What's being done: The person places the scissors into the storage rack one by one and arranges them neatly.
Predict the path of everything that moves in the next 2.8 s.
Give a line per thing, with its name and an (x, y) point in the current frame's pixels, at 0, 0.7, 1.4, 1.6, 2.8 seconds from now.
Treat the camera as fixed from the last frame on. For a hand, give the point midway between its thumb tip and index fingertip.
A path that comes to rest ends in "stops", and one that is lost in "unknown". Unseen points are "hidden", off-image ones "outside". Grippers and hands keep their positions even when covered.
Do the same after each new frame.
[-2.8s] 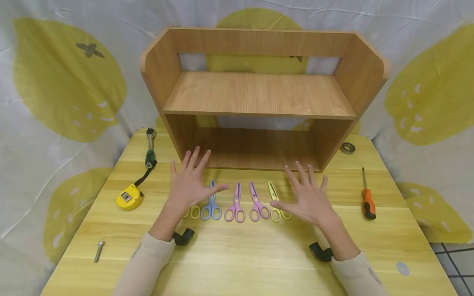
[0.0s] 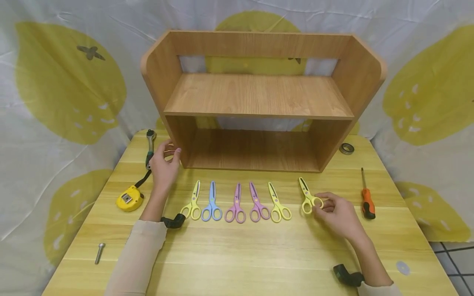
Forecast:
yellow scissors: (309, 198) (296, 183) (263, 120) (251, 106) (193, 91)
right hand: (309, 203) (299, 192) (265, 129) (252, 114) (187, 92)

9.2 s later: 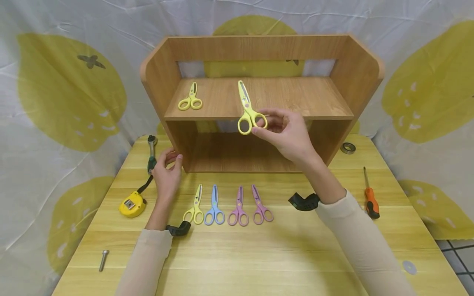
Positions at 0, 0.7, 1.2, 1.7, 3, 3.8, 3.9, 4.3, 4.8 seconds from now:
yellow scissors: (250, 113) (223, 94) (217, 97) stops
right hand: (249, 122) (219, 98) (211, 101) (214, 102) (267, 165) (266, 203) (265, 205) (262, 210) (260, 216)

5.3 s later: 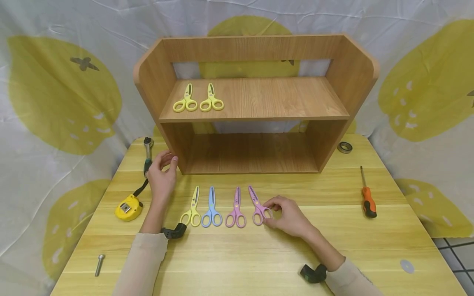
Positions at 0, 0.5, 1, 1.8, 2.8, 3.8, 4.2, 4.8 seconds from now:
pink scissors: (258, 208) (261, 206) (262, 195) (272, 138) (242, 93) (237, 99) stops
right hand: (258, 216) (262, 213) (264, 204) (273, 149) (239, 100) (236, 101) (244, 104) (258, 130)

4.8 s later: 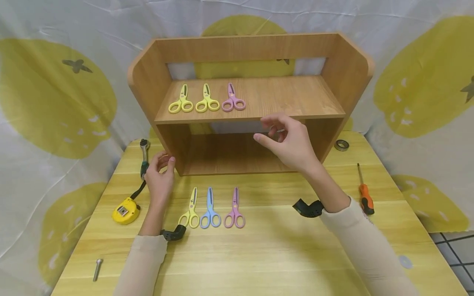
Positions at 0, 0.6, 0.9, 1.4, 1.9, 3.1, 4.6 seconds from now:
pink scissors: (235, 210) (235, 210) (235, 210) (235, 210) (235, 210) (236, 209) (260, 159)
right hand: (254, 130) (250, 179) (244, 195) (238, 210) (234, 216) (234, 218) (262, 169)

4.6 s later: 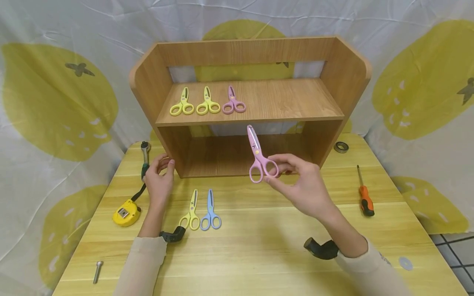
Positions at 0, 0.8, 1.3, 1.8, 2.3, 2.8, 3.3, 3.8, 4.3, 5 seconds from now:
pink scissors: (260, 160) (273, 94) (265, 96) (261, 100) stops
right hand: (262, 170) (273, 103) (264, 100) (260, 106) (266, 100) (272, 120) (249, 163) (225, 197) (214, 212) (210, 219)

